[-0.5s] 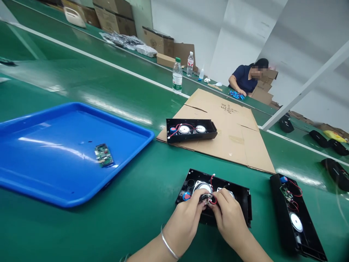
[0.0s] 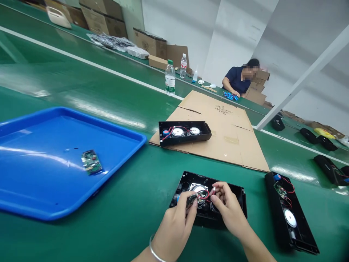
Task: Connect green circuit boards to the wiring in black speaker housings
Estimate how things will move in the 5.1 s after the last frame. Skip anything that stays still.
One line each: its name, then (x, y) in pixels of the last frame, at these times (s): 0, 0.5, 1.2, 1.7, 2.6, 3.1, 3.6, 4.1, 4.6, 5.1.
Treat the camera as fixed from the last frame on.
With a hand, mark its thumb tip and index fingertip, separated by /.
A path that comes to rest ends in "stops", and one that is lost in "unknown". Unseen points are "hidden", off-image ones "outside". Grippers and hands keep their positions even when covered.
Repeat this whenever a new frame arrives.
black speaker housing: (209, 199) (209, 199) (209, 199) (209, 199) (335, 203) (328, 206) (313, 212) stops
black speaker housing: (185, 132) (185, 132) (185, 132) (185, 132) (185, 134) (185, 165) (185, 221) (189, 216) stops
green circuit board: (191, 201) (198, 198) (203, 205) (199, 202) (330, 186) hidden hidden hidden hidden hidden
green circuit board: (92, 162) (92, 162) (92, 162) (92, 162) (92, 162) (92, 162) (92, 162) (108, 159) (135, 191) (142, 214)
left hand: (195, 200)/(199, 198) (201, 197)/(200, 195) (200, 207)/(204, 205) (199, 204)/(204, 202) (176, 139)/(163, 125) unknown
right hand: (211, 195)/(209, 190) (214, 204)/(208, 205) (211, 201)/(207, 198) (207, 201)/(205, 194) (318, 201)/(344, 194) unknown

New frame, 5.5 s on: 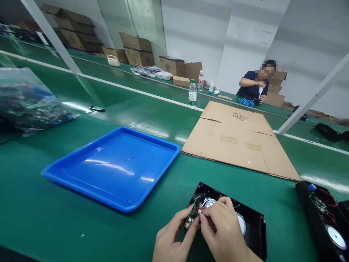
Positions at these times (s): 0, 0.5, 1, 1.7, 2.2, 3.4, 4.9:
green circuit board: (193, 213) (197, 213) (200, 215) (204, 218) (209, 212) (205, 215) (209, 216)
left hand: (196, 220)/(198, 209) (193, 228)/(199, 216) unknown
right hand: (205, 212)/(202, 225) (206, 214)/(201, 230) (211, 213)/(203, 221) (221, 217)/(216, 218) (217, 222)/(219, 233) (218, 218)/(216, 220) (214, 218)/(214, 217)

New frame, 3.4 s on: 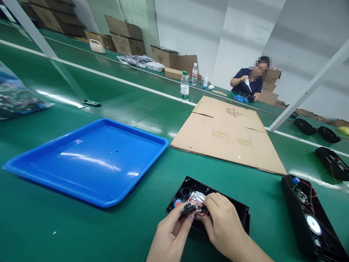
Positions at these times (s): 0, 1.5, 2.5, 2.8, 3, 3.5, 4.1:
green circuit board: (189, 209) (193, 209) (193, 205) (195, 206) (196, 204) (198, 203) (201, 205)
left hand: (194, 212)/(197, 202) (191, 215)/(201, 202) (197, 208)/(193, 215) (200, 208)/(194, 215) (201, 206)/(196, 212) (203, 206)/(196, 213) (203, 208)/(199, 214)
right hand: (203, 212)/(201, 214) (200, 211)/(199, 211) (213, 209)/(208, 213) (209, 207)/(205, 213) (211, 205)/(207, 216) (211, 209)/(207, 222) (214, 207)/(209, 223)

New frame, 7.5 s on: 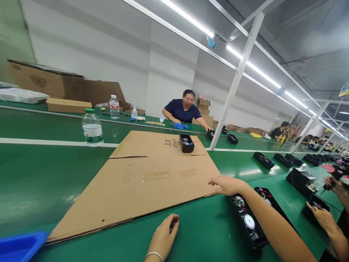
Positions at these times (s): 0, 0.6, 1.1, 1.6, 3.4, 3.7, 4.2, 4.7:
black speaker housing: (187, 143) (185, 147) (185, 150) (175, 191) (163, 259) (165, 258) stops
green circuit board: outside outside outside outside (62, 192) outside (92, 260) (115, 244)

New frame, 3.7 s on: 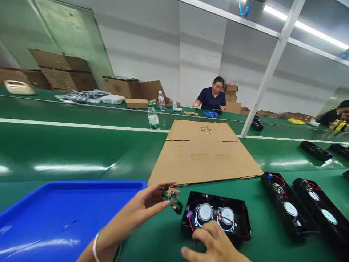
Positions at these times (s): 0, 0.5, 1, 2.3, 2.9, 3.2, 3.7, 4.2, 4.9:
green circuit board: (172, 199) (180, 201) (189, 197) (194, 206) (208, 223) (204, 207) (203, 207) (205, 209) (206, 209)
left hand: (173, 201)/(177, 183) (182, 204)/(184, 196) (184, 203)/(187, 193) (191, 214)/(194, 206) (213, 231)/(215, 219) (209, 210)/(211, 203) (206, 207)/(209, 195) (208, 209)/(210, 215) (204, 207)/(212, 212)
right hand: (192, 254)/(182, 245) (188, 206)/(183, 208) (195, 201)/(191, 213) (199, 206)/(200, 222) (238, 225)/(232, 223) (226, 210)/(221, 216) (211, 213)/(208, 219) (212, 213)/(207, 221) (209, 211)/(206, 215)

